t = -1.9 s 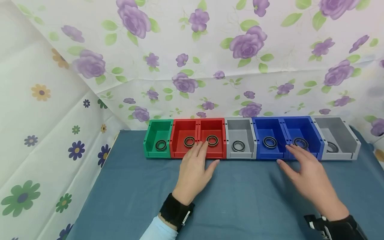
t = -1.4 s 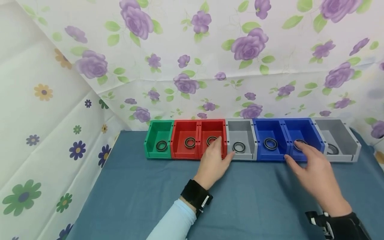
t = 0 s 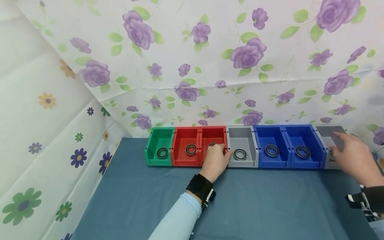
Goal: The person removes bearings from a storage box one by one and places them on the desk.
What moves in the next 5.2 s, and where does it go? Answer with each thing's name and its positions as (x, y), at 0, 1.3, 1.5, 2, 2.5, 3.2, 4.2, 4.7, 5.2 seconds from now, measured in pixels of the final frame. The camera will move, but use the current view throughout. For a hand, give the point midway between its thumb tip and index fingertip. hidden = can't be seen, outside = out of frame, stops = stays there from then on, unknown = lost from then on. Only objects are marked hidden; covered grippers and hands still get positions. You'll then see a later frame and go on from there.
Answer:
black ring bearing: (334, 157) (334, 157) (334, 157) (333, 154) (333, 152) (337, 148) (335, 156) (328, 173) (322, 181)
right hand: (328, 139) (325, 151) (324, 153) unknown

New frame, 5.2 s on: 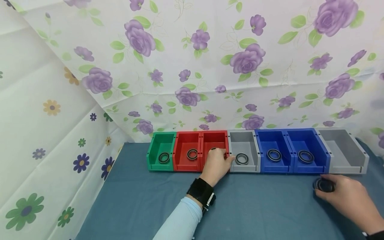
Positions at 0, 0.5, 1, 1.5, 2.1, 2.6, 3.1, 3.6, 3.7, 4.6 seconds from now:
right hand: (315, 185) (314, 185) (314, 185) (309, 166) (296, 151) (292, 151) (291, 153) (291, 153) stops

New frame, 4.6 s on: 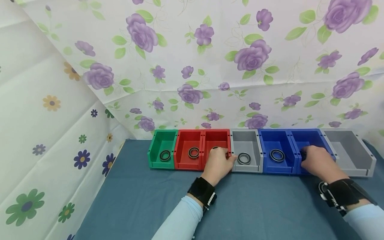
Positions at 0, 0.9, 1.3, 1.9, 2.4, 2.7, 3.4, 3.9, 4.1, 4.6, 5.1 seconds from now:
black ring bearing: (305, 155) (304, 154) (306, 154) (310, 152) (316, 156) (317, 166) (305, 183) (304, 186) stops
right hand: (297, 156) (297, 155) (299, 153) (300, 151) (304, 154) (305, 164) (293, 180) (293, 183) stops

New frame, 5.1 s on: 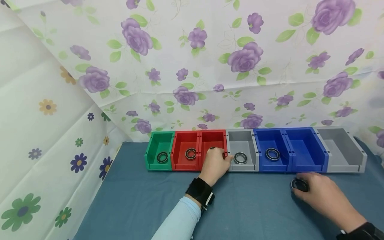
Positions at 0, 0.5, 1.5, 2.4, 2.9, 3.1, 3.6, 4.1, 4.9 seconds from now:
right hand: (288, 182) (274, 162) (259, 149) (260, 150) (259, 153) (259, 154) (258, 153) (260, 157) (259, 153)

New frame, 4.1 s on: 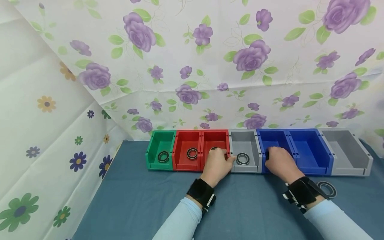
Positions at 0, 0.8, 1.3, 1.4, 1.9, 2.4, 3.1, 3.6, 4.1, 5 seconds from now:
black ring bearing: (268, 155) (269, 154) (274, 151) (275, 151) (279, 148) (281, 151) (281, 173) (280, 181) (280, 184) (280, 186)
right hand: (263, 158) (262, 154) (264, 150) (265, 148) (268, 146) (270, 150) (269, 170) (269, 178) (270, 181) (270, 183)

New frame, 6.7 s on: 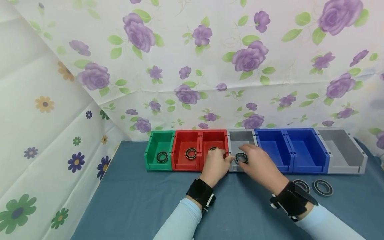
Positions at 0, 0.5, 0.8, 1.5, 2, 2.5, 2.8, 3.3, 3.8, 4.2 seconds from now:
black ring bearing: (241, 158) (241, 158) (239, 157) (237, 156) (237, 155) (241, 152) (245, 149) (261, 146) (266, 157) (268, 162)
right hand: (235, 154) (232, 153) (232, 155) (234, 157) (233, 156) (233, 151) (237, 147) (250, 144) (256, 155) (257, 161)

